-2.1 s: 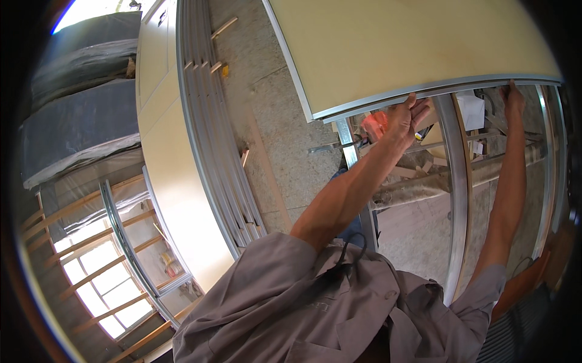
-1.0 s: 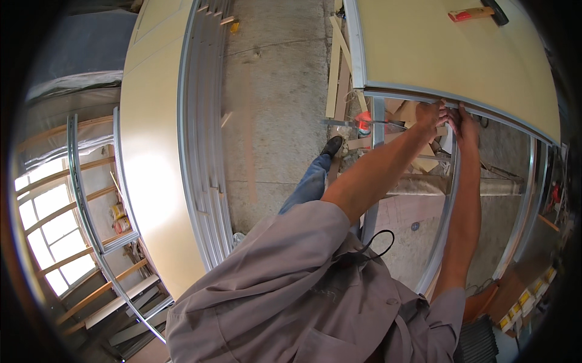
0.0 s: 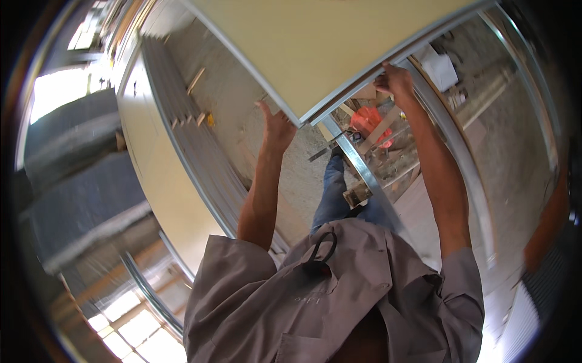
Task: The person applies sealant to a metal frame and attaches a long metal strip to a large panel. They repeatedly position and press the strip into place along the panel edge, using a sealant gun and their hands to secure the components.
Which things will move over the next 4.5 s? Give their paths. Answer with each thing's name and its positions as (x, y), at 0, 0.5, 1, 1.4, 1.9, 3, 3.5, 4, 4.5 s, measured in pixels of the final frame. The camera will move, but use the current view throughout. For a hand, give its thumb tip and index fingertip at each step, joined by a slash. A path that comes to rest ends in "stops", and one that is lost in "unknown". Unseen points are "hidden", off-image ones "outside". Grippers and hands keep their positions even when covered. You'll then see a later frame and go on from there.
long metal edge strip: (396, 56) (394, 63) (398, 59) (405, 55) (400, 64) (405, 62) (409, 63) (406, 65) (413, 65)
left hand: (258, 103)/(293, 104) (278, 75)/(300, 78) (279, 76)/(301, 82) (277, 77)/(299, 83) (282, 78)/(302, 86) (279, 84)/(290, 89) (275, 79)/(294, 87) (287, 91)/(299, 91) (282, 80)/(297, 88)
right hand: (383, 62)/(379, 72) (375, 71)/(370, 86) (373, 71)/(364, 84) (372, 74)/(362, 79) (370, 68)/(361, 82) (376, 63)/(368, 73) (365, 76)/(358, 85) (363, 74)/(353, 83) (364, 76)/(353, 86)

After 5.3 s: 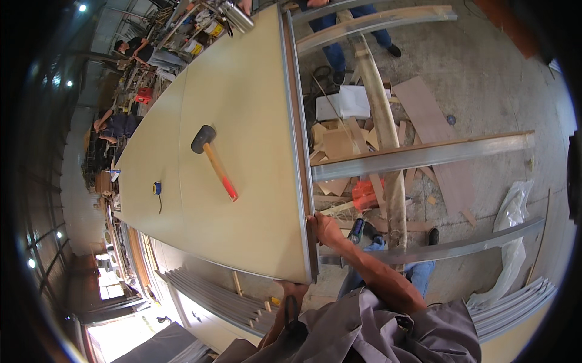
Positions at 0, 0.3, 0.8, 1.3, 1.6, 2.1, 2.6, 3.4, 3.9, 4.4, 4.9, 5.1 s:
long metal edge strip: (305, 150) (309, 133) (309, 133) (304, 126) (306, 125) stops
left hand: (285, 271)/(292, 259) (269, 267)/(289, 253) (269, 264)/(283, 251) (281, 277)/(287, 261) (280, 270)/(286, 259) (324, 298)/(334, 291) (273, 262)/(263, 257) (278, 251)/(265, 244) (286, 186)/(268, 172) (287, 176)/(271, 164) (287, 179)/(270, 166) (293, 186)/(276, 176)
right hand: (310, 214)/(314, 224) (325, 216)/(331, 221) (384, 182)/(388, 190) (311, 187)/(321, 195) (311, 187)/(318, 195) (382, 226)/(383, 232) (352, 177)/(339, 186) (329, 188)/(322, 194) (335, 81)/(329, 89) (319, 76)/(312, 87) (314, 100)/(318, 108) (329, 90)/(326, 99)

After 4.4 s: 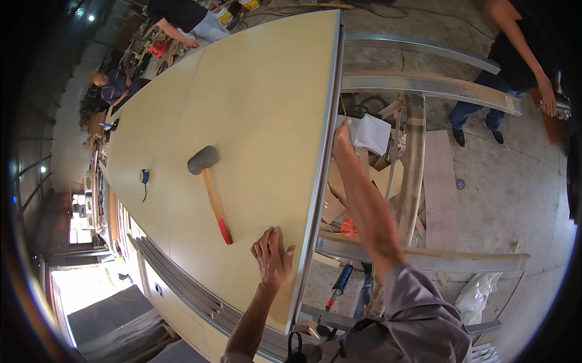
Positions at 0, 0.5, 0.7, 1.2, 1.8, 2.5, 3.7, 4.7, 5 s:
long metal edge strip: (327, 159) (327, 159) (327, 159) (327, 159) (327, 159) (327, 159) (327, 159) (323, 137) (339, 124)
left hand: (291, 250)/(276, 231) (290, 249)/(275, 233) (295, 262)/(280, 250) (418, 336)/(418, 331) (495, 321)/(497, 315) (548, 256)/(547, 250) (497, 70)/(488, 69) (354, 108)/(341, 102) (331, 87)/(323, 100)
right hand: (349, 120)/(337, 126) (338, 153)/(338, 156) (363, 165)/(353, 165) (483, 337)/(477, 332) (515, 332)/(513, 330) (554, 261)/(552, 260) (504, 45)/(503, 47) (383, 2)/(384, 6) (373, 9)/(376, 12)

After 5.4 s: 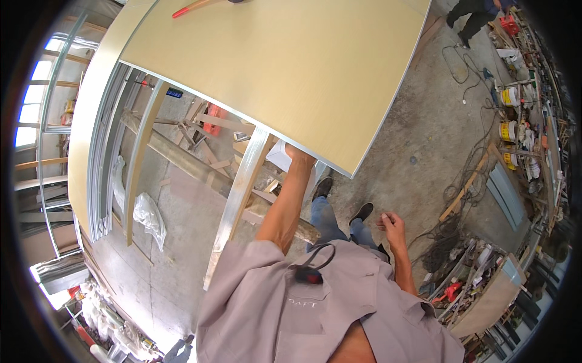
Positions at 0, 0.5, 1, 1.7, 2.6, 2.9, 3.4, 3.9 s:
long metal edge strip: (235, 113) (225, 123) (241, 146) (241, 146) (244, 124) stops
left hand: (292, 131)/(301, 121) (283, 129)/(292, 117) (267, 144)/(282, 127) (218, 318)/(194, 271) (295, 143)/(302, 146) (298, 146)/(306, 150) stops
right hand: (383, 218)/(380, 219) (388, 202)/(383, 204) (388, 167)/(384, 168) (431, 130)/(422, 137) (354, 172)/(325, 159) (353, 174)/(328, 164) stops

